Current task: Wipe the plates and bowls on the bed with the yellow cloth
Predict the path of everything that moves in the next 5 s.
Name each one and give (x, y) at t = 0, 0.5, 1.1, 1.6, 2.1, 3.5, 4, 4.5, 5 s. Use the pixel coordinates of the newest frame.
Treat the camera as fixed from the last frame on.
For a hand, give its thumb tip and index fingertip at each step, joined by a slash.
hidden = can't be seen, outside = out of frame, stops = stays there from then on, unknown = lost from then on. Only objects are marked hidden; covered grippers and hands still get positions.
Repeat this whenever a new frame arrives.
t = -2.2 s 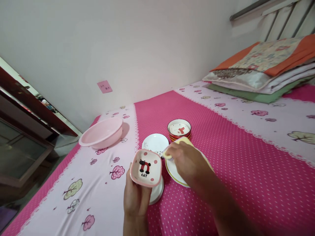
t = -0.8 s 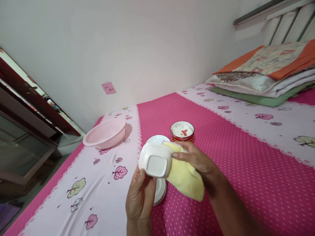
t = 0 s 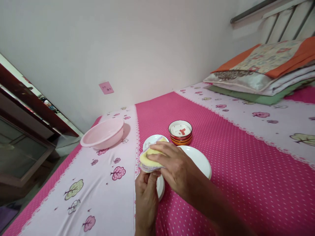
yellow cloth: (152, 156) (175, 163) (157, 151) (154, 151) (176, 167) (159, 153) (154, 158) (153, 157) (169, 164)
small square bowl with cat print: (149, 167) (157, 161) (149, 163) (158, 168) (154, 163) (151, 162) (149, 162) (151, 164) (143, 162)
left hand: (156, 167)/(155, 156) (152, 170)/(151, 156) (143, 166)/(140, 153) (165, 171)/(160, 159) (153, 175)/(148, 159) (151, 167)/(150, 156) (147, 167)/(144, 153) (143, 164)/(147, 157) (132, 166)/(134, 154)
right hand: (162, 164)/(143, 158) (175, 149)/(160, 140) (163, 158)/(148, 153) (158, 160)/(146, 157) (171, 148)/(161, 142) (165, 155)/(154, 149) (158, 168)/(154, 175) (160, 163)/(147, 155) (158, 178)/(153, 184)

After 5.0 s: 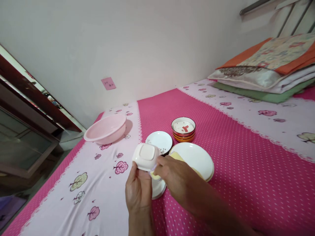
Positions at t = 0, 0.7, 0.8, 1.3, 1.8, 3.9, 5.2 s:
yellow cloth: (172, 159) (178, 184) (177, 184) (169, 151) (181, 166) (230, 124) (221, 126)
small square bowl with cat print: (146, 157) (148, 159) (148, 158) (145, 151) (147, 154) (178, 125) (182, 123)
left hand: (135, 161)/(137, 149) (134, 162)/(134, 148) (135, 161)/(136, 148) (139, 157)/(139, 150) (139, 158)/(140, 153) (178, 123)/(173, 121) (200, 122)/(197, 129)
right hand: (162, 172)/(156, 178) (155, 169)/(150, 160) (155, 167)/(151, 161) (154, 164)/(151, 168) (167, 150)/(165, 143) (250, 115)/(243, 115) (240, 115)/(231, 116)

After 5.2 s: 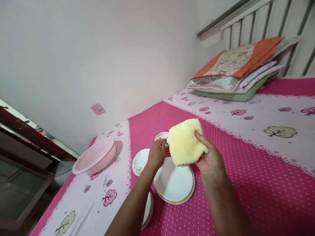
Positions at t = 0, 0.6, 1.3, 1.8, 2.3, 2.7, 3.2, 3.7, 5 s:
yellow cloth: (186, 142) (142, 172) (132, 191) (154, 158) (159, 155) (159, 155) (155, 156) (130, 163) (124, 179)
small white plate with red flowers: (148, 207) (148, 207) (148, 207) (148, 207) (138, 208) (134, 208) (119, 197) (125, 193) (127, 205)
left hand: (170, 140)/(173, 145) (132, 170)/(132, 168) (115, 189)/(123, 187) (129, 198)/(126, 202) (131, 202)/(130, 206) (128, 198)/(125, 203) (114, 195)/(121, 186) (114, 193)/(124, 180) (125, 191)/(130, 180)
right hand: (195, 131)/(193, 131) (150, 180)/(145, 162) (133, 176)/(135, 172) (153, 151)/(159, 148) (159, 148)/(165, 143) (158, 148)/(164, 143) (155, 152)/(160, 147) (138, 172)/(133, 166) (127, 191)/(118, 185)

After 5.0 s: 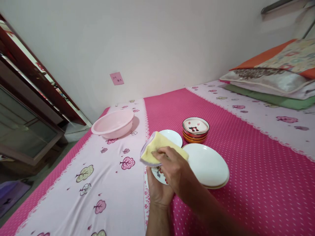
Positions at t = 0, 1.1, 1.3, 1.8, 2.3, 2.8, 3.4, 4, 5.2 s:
yellow cloth: (158, 148) (160, 147) (165, 143) (158, 168) (158, 150) (178, 151) (184, 162) (178, 163) (168, 158)
small white plate with red flowers: (160, 172) (166, 173) (170, 170) (149, 160) (154, 162) (160, 165) (168, 163) (166, 169) (161, 164)
left hand: (151, 160)/(159, 151) (157, 159)/(167, 149) (156, 158)/(166, 148) (142, 163)/(154, 154) unknown
right hand: (162, 160)/(151, 152) (163, 161)/(150, 153) (172, 155)/(161, 147) (169, 182)/(155, 176) (158, 162)/(150, 157) (181, 145)/(178, 147) (175, 150)/(175, 145) (173, 151)/(173, 146) (175, 160)/(165, 152)

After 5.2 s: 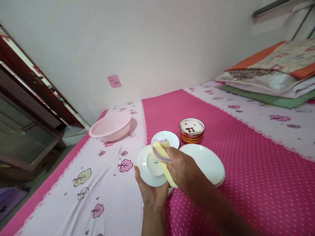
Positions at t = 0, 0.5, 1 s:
yellow cloth: (164, 159) (142, 178) (163, 150)
small white plate with red flowers: (153, 166) (151, 158) (162, 168)
left hand: (136, 165)/(150, 152) (156, 168)/(161, 168) (144, 161)/(159, 150)
right hand: (171, 162)/(162, 154) (145, 197)/(134, 192) (171, 158)/(160, 148)

